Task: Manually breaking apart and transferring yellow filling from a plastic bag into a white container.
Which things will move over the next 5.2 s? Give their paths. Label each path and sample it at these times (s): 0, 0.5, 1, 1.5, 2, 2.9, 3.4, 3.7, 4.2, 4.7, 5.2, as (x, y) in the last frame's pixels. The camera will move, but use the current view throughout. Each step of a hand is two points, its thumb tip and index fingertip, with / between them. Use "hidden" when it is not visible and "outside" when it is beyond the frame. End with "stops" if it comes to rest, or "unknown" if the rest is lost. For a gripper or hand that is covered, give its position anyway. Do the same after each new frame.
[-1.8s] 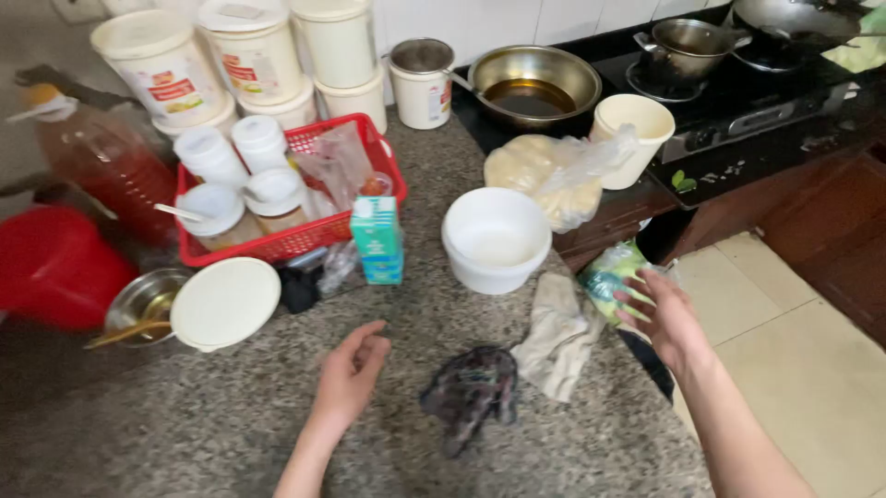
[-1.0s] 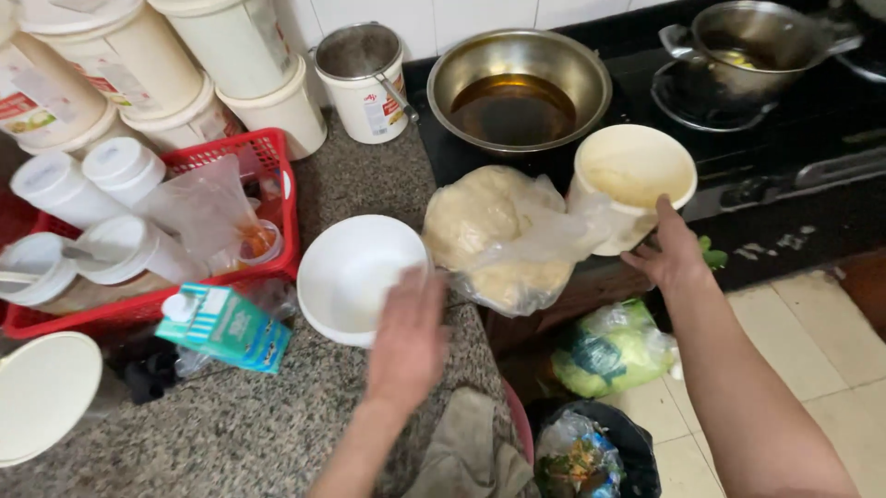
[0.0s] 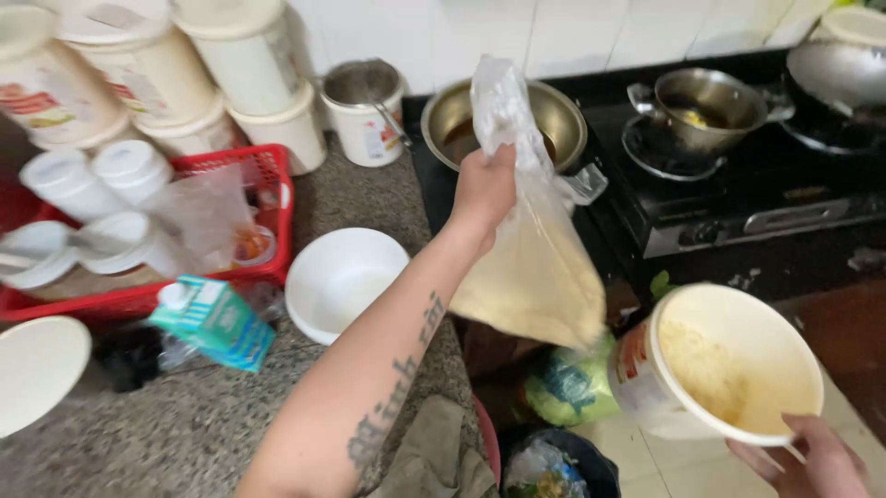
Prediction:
clear plastic bag of yellow filling: (533, 263) (272, 431) outside outside outside outside outside outside stops
cream tub with yellow filling: (720, 365) (553, 384) (180, 480) outside outside outside outside (164, 493) outside stops
small clump of yellow filling: hidden hidden hidden hidden hidden hidden hidden outside outside outside (125, 480)
left hand: (507, 147)/(522, 171) (173, 275)/(208, 275) outside outside outside outside outside outside outside outside outside/(80, 476)
right hand: (794, 427)/(785, 415) (637, 402)/(626, 383) (264, 447)/(268, 433) (171, 460)/(187, 425) outside outside outside (203, 416)/(200, 385) (162, 436)/(160, 416) (140, 489)/(141, 471) (151, 458)/(133, 450)

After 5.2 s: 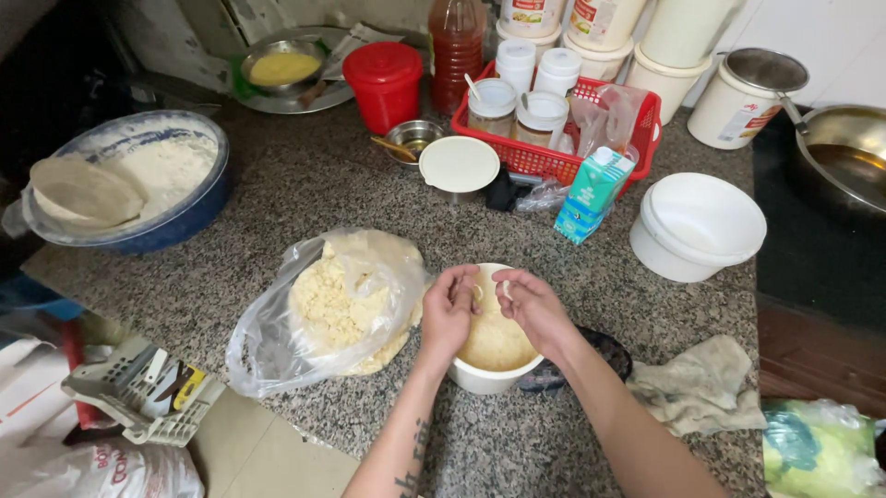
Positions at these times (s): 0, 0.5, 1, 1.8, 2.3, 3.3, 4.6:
left hand: (467, 283)/(476, 269) (474, 286)/(478, 271) (482, 289)/(485, 286) (486, 293)/(488, 295) (490, 298)/(487, 302) (469, 289)/(475, 296) (485, 293)/(487, 291)
right hand: (505, 288)/(494, 275) (489, 298)/(482, 295) (495, 290)/(489, 286) (495, 289)/(490, 285) (495, 293)/(490, 295) (506, 287)/(504, 285) (493, 295)/(487, 287)

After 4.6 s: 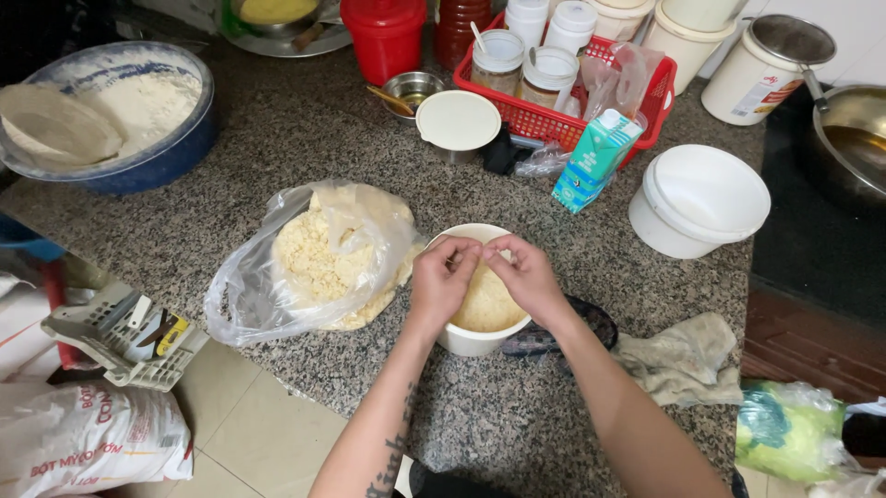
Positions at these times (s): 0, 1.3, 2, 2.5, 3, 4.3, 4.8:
right hand: (488, 255)/(481, 247) (504, 244)/(495, 247) (495, 248)/(488, 251) (503, 254)/(495, 224) (499, 252)/(494, 223) (499, 248)/(494, 246) (504, 257)/(499, 222)

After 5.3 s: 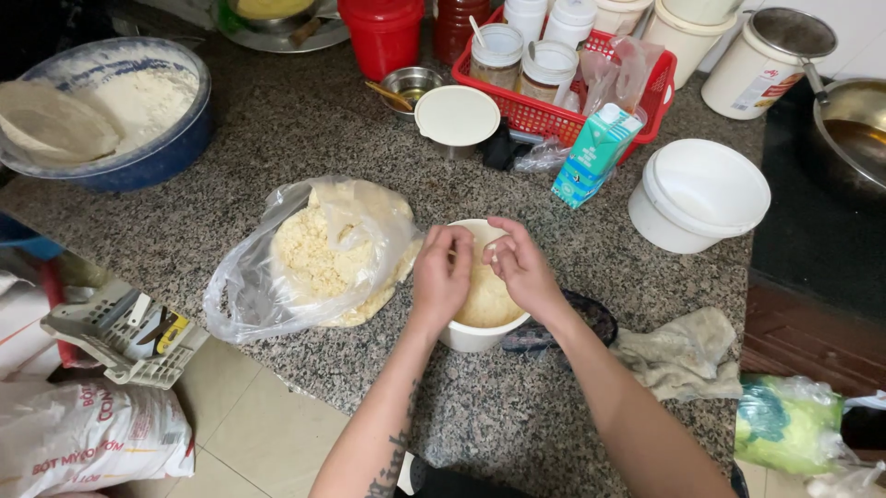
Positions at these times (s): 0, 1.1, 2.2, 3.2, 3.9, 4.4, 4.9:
left hand: (467, 243)/(472, 244) (481, 252)/(480, 253) (477, 245)/(480, 248) (457, 238)/(463, 243) (477, 249)/(480, 251) (485, 256)/(483, 257) (470, 243)/(476, 245)
right hand: (503, 249)/(490, 220) (488, 249)/(483, 248) (485, 250)/(482, 246) (506, 244)/(499, 242) (497, 259)/(496, 219) (499, 251)/(491, 225) (495, 251)/(480, 244)

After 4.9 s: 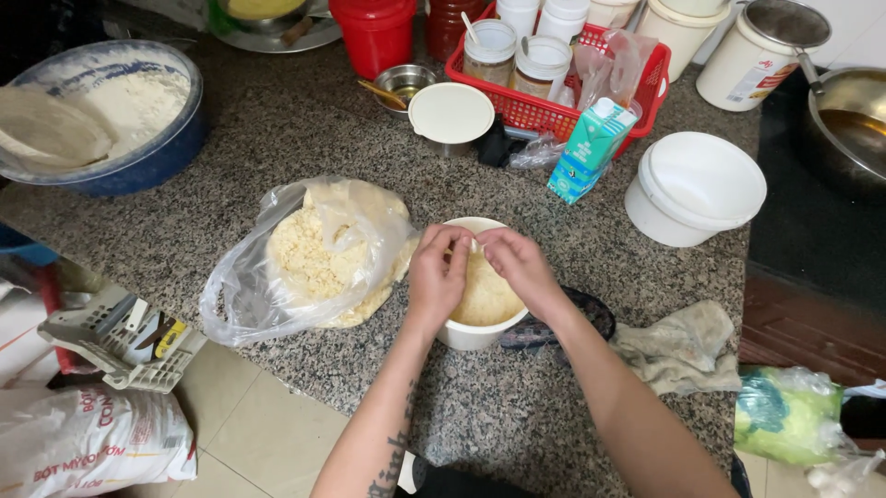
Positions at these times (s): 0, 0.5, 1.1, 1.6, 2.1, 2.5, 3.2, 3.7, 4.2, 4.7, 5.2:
left hand: (466, 239)/(472, 241) (477, 249)/(475, 255) (472, 244)/(474, 249) (463, 240)/(463, 244) (475, 243)/(472, 248) (476, 245)/(476, 252) (472, 245)/(470, 249) (476, 249)/(473, 252) (475, 245)/(474, 248) (481, 253)/(482, 236) (474, 244)/(475, 245)
right hand: (491, 246)/(476, 240) (485, 245)/(482, 241) (485, 243)/(480, 240) (492, 237)/(489, 234) (485, 241)/(484, 234) (483, 248)/(479, 243) (491, 241)/(486, 238) (486, 242)/(482, 240) (485, 243)/(481, 240) (500, 255)/(492, 212) (487, 244)/(481, 239)

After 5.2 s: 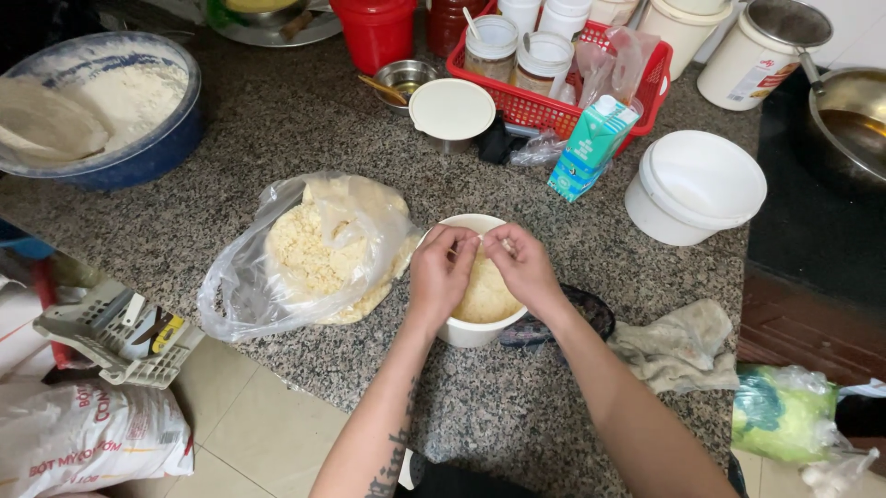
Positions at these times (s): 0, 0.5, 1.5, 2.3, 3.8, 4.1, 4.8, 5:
left hand: (475, 242)/(476, 243) (470, 243)/(469, 238) (456, 233)/(459, 237) (451, 234)/(457, 241) (469, 242)/(477, 228) (463, 240)/(467, 216) (467, 247)/(474, 216) (466, 246)/(473, 216)
right hand: (488, 242)/(482, 238) (495, 233)/(490, 233) (507, 231)/(498, 233) (509, 231)/(498, 233) (486, 248)/(477, 241) (489, 243)/(484, 242) stops

